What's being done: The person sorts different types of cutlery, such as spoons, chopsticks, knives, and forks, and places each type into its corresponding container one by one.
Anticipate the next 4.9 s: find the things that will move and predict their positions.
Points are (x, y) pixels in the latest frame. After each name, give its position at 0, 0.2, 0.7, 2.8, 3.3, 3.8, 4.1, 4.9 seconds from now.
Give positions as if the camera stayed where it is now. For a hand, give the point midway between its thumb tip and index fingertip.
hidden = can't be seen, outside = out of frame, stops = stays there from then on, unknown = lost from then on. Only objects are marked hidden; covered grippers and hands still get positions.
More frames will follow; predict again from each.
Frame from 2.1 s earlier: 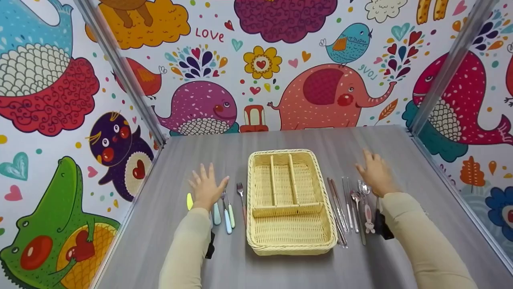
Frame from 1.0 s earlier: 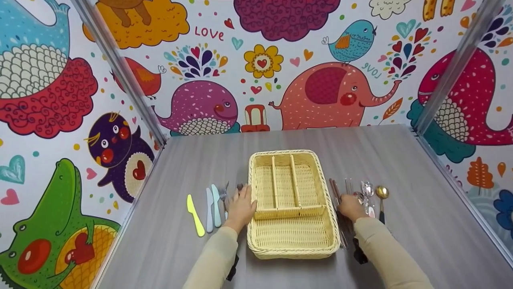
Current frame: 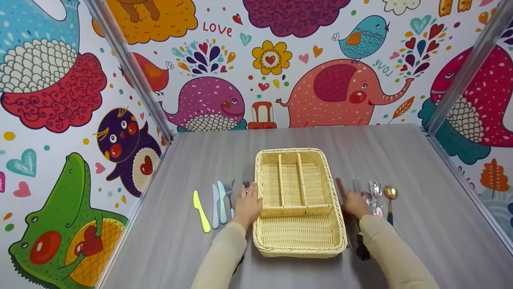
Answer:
brown chopsticks: (348, 195) (350, 192) (326, 161) (307, 183) stops
silver metal chopsticks: (349, 232) (349, 232) (349, 232) (349, 232) (349, 232) (348, 229) (346, 228) (345, 201)

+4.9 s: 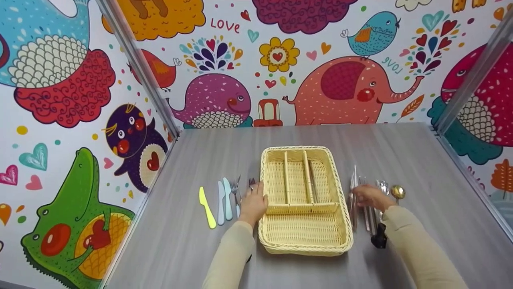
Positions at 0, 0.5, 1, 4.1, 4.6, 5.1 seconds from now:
silver metal chopsticks: (354, 198) (350, 166) (326, 167) (320, 182) stops
white-handled metal chopsticks: (369, 212) (369, 212) hidden (365, 206) (362, 205) (361, 205)
right hand: (352, 195) (348, 162) (323, 164) (368, 209) (363, 208) (360, 210)

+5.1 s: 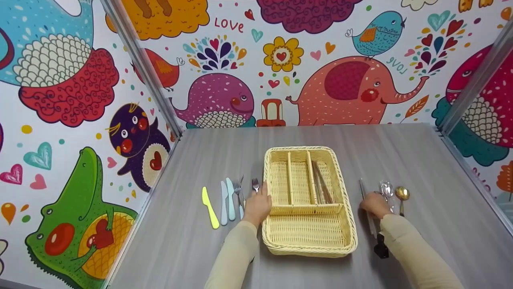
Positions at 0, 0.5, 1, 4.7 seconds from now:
white-handled metal chopsticks: (368, 207) (365, 198) (337, 173) (320, 184)
left hand: (267, 192) (267, 192) (268, 192) (213, 221)
right hand: (364, 211) (364, 199) (337, 178) unknown

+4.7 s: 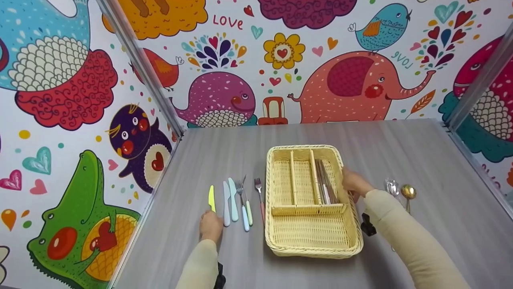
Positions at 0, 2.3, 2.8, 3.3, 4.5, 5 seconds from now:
yellow knife: (212, 206) (289, 183) stops
pale blue-grey knife: (226, 203) (226, 203) (226, 203) (227, 202) (230, 190) (266, 167)
left hand: (216, 222) (286, 201) (281, 178) (231, 198) (229, 200) (265, 176)

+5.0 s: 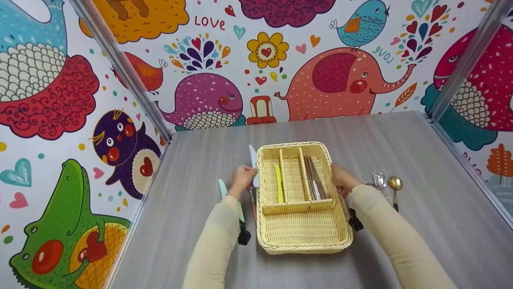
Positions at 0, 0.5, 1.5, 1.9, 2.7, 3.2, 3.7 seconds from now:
pale blue-grey knife: (255, 166) (272, 181) stops
left hand: (255, 176) (269, 183) (275, 197) (275, 196) (232, 184) (227, 212) (229, 213)

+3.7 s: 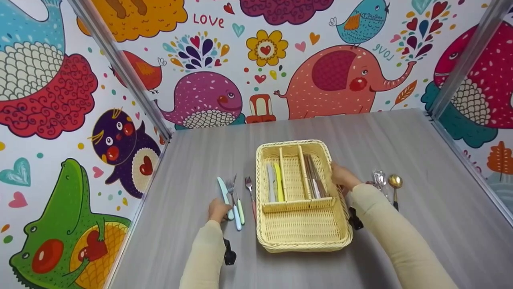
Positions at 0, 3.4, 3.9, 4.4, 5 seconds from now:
mint green knife: (226, 198) (274, 182) stops
gold spoon with black handle: (395, 194) (395, 194) (395, 196) (396, 199) (366, 173)
left hand: (229, 212) (259, 179) stops
right hand: (333, 171) (333, 172) (365, 176) (397, 205) unknown

